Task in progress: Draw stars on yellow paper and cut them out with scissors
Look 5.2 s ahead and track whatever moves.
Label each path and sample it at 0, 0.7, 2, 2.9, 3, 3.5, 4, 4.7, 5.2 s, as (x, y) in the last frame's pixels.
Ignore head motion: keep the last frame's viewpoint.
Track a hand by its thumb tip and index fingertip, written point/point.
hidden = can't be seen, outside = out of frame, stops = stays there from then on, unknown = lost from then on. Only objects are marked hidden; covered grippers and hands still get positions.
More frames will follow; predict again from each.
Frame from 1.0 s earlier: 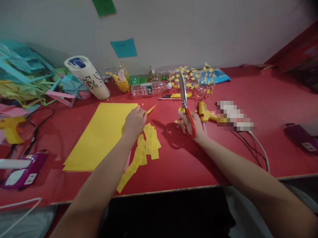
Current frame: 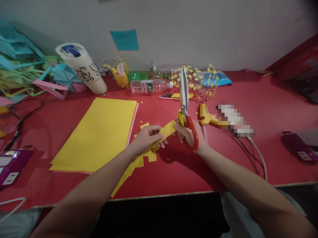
red-handled scissors: (185, 114) (170, 129) (166, 133) (165, 133) (165, 133) (165, 134) (166, 132) (166, 135) (164, 135)
yellow paper strip with drawn stars: (166, 132) (139, 117) (142, 121) (142, 122) (142, 122) (142, 122) (141, 123) (154, 122) (155, 122)
left hand: (167, 135)/(165, 137) (138, 108)/(139, 115) (142, 112)/(143, 118) (140, 112)/(140, 122) (140, 112)/(139, 122) (140, 111)/(138, 123) (136, 110)/(136, 117) (142, 112)/(141, 120) (142, 112)/(141, 119)
right hand: (170, 124)/(176, 127) (160, 139)/(175, 140) (157, 140)/(170, 145) (157, 141)/(170, 145) (156, 141)/(170, 146) (157, 141)/(170, 146) (157, 142)/(172, 145) (157, 142)/(168, 148) (155, 142)/(169, 148)

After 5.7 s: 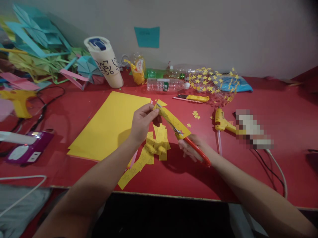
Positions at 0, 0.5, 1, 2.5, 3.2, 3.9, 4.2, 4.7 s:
yellow paper strip with drawn stars: (173, 121) (167, 123) (152, 117) (151, 115) (150, 117) (149, 118) (149, 118) (148, 122)
left hand: (162, 109)/(159, 116) (159, 109)/(154, 113) (156, 103)/(151, 106) (158, 110)/(157, 111) (158, 112)/(156, 113) (157, 114)/(155, 115) (158, 114)/(155, 115) (157, 110)/(154, 114)
right hand: (172, 141)/(184, 148) (172, 140)/(184, 147) (173, 139)/(185, 145) (176, 142)/(188, 146) (177, 141)/(192, 145) (177, 142)/(190, 146) stops

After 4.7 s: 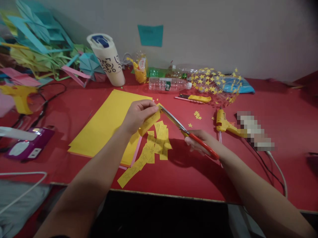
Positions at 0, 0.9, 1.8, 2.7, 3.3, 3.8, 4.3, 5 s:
red-handled scissors: (185, 131) (183, 132) (182, 132) (195, 121) (196, 122) (185, 131) stops
yellow paper strip with drawn stars: (150, 121) (159, 123) (161, 122) (172, 151) (170, 121) (144, 100) stops
left hand: (159, 109)/(156, 113) (161, 110)/(158, 115) (162, 109)/(158, 115) (181, 129)/(180, 138) (184, 133)/(175, 145) (163, 112)/(163, 119) stops
right hand: (179, 140)/(190, 145) (177, 139)/(184, 147) (174, 139)/(186, 147) (183, 133)/(189, 137) (180, 131)/(186, 134) (177, 142)/(189, 143) (179, 140)/(189, 145) (177, 141)/(187, 146)

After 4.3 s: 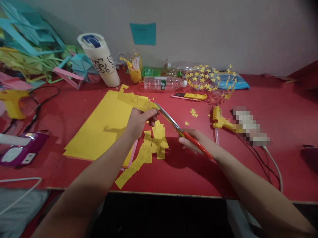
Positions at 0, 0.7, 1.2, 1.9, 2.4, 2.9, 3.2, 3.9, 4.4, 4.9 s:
yellow paper strip with drawn stars: (137, 100) (136, 100) (138, 97) (139, 97) (139, 97) (139, 96) (139, 95) (135, 101) (133, 107) (132, 94)

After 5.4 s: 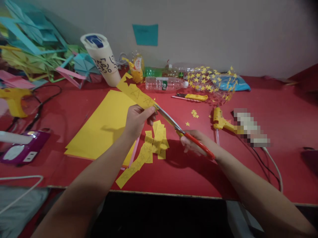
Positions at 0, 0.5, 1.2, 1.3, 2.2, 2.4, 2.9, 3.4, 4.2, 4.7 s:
red-handled scissors: (181, 131) (180, 131) (179, 132) (179, 132) (180, 129) (186, 123) (196, 117) (188, 120) (180, 131) (180, 130)
yellow paper strip with drawn stars: (135, 93) (135, 107) (139, 113) (139, 113) (139, 100) (163, 114) (184, 118) (157, 90) (161, 91) (161, 93)
left hand: (155, 108)/(156, 115) (156, 108)/(158, 116) (157, 108)/(159, 119) (157, 109)/(159, 119) (159, 110)/(160, 118) (172, 130)/(168, 137) (180, 140)/(177, 144) (155, 107)/(157, 113) stops
right hand: (175, 140)/(185, 145) (173, 141)/(184, 145) (171, 139)/(181, 148) (170, 138)/(181, 148) (172, 136)/(183, 144) (174, 133)/(182, 138) (180, 130)/(188, 137) (181, 127)/(187, 136) (171, 140)/(184, 144) (173, 137)/(184, 144)

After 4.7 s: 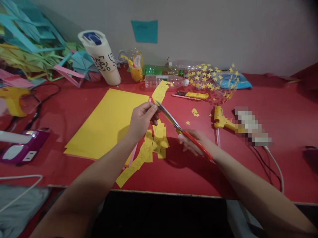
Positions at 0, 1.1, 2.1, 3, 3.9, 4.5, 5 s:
yellow paper strip with drawn stars: (160, 92) (160, 92) (156, 93) (144, 87) (149, 86) (166, 87) (174, 101)
left hand: (156, 106)/(159, 113) (156, 106)/(159, 113) (153, 107)/(150, 109) (154, 108)/(154, 108) (153, 108)/(153, 107) stops

